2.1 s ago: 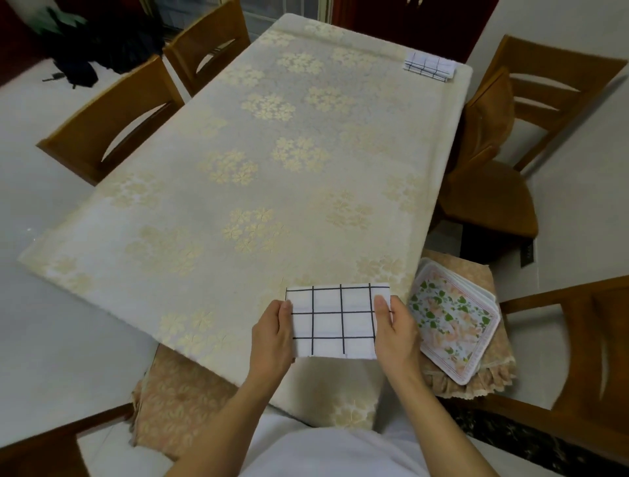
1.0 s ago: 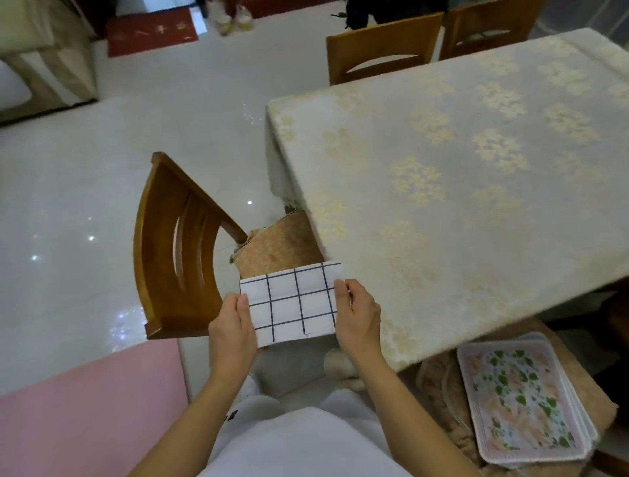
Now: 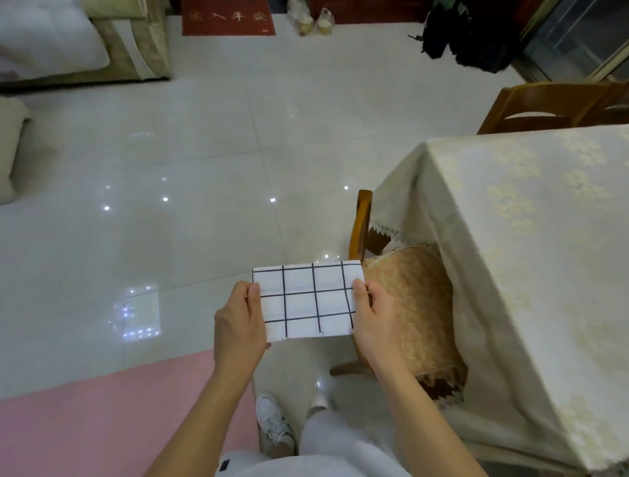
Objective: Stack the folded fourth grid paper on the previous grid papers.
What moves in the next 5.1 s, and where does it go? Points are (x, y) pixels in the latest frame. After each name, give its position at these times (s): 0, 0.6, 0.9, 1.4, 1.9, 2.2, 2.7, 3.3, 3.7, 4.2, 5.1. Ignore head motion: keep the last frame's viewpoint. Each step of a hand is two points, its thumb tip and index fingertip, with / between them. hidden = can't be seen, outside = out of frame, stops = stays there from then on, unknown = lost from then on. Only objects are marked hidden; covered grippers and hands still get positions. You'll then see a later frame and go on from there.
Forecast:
folded white grid paper: (310, 300) (267, 182) (278, 120) (307, 76) (339, 16) (376, 21) (473, 15) (533, 30) (584, 13) (620, 16) outside
left hand: (252, 283)/(260, 303) (222, 168)/(230, 182) (239, 101)/(245, 116) (280, 57)/(282, 67) outside/(319, 11) (360, 2)/(359, 12) outside/(455, 8) (525, 14)/(519, 22) (575, 0)/(569, 6) (613, 5)/(608, 8) outside
right hand: (359, 280)/(355, 306) (308, 173)/(307, 190) (315, 119)/(312, 133) (339, 82)/(336, 89) (366, 21)/(359, 29) (401, 26)/(390, 39) (497, 24)/(488, 25) (554, 40)/(544, 41) (604, 23)/(596, 22) outside outside

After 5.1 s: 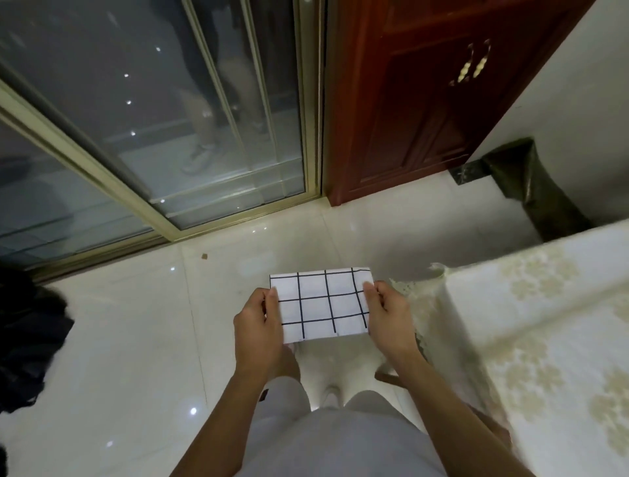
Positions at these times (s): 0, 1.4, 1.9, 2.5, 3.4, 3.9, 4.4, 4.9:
folded white grid paper: (322, 304) (478, 94) (565, 84) outside outside outside outside outside
left hand: (269, 290)/(279, 305) (459, 67)/(453, 75) (545, 61)/(536, 68) outside outside outside outside outside
right hand: (368, 284)/(374, 310) (510, 112)/(494, 125) (595, 104)/(583, 112) outside outside outside outside outside

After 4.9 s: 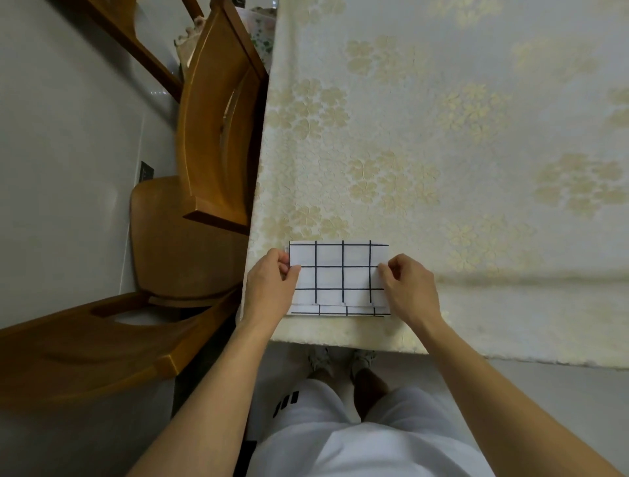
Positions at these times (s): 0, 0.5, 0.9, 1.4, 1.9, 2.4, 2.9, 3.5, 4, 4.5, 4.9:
left hand: (297, 265)/(291, 263) (298, 306)/(301, 293) (316, 329)/(313, 283) (320, 337)/(314, 291) (315, 349)/(312, 302) (324, 370)/(308, 319) (330, 357)/(312, 307) (327, 357)/(314, 310) (326, 345)/(307, 298) (318, 280)/(310, 242) (317, 279)/(310, 241)
right hand: (384, 263)/(385, 275) (404, 292)/(405, 284) (374, 334)/(368, 291) (361, 338)/(363, 294) (363, 356)/(359, 310) (347, 367)/(354, 321) (339, 356)/(353, 309) (346, 357)/(354, 316) (350, 348)/(367, 303) (351, 295)/(367, 255) (351, 288)/(366, 250)

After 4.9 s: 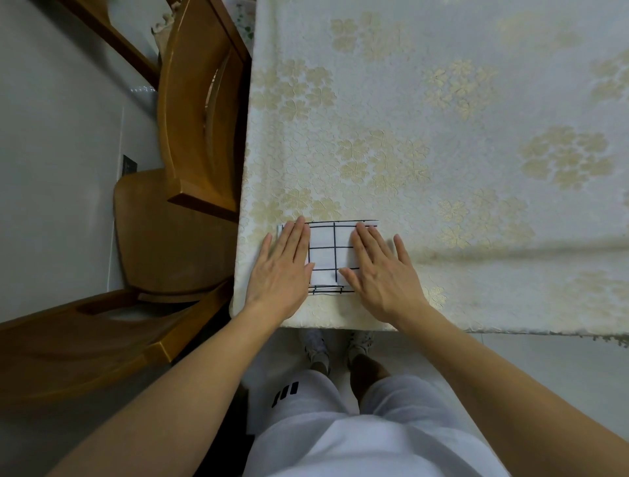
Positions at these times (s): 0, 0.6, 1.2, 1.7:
left hand: (310, 261)/(301, 223) (310, 306)/(291, 266) (312, 324)/(295, 282) (299, 261)/(299, 222)
right hand: (345, 267)/(358, 229) (350, 305)/(365, 265) (347, 317)/(362, 277) (345, 261)/(356, 226)

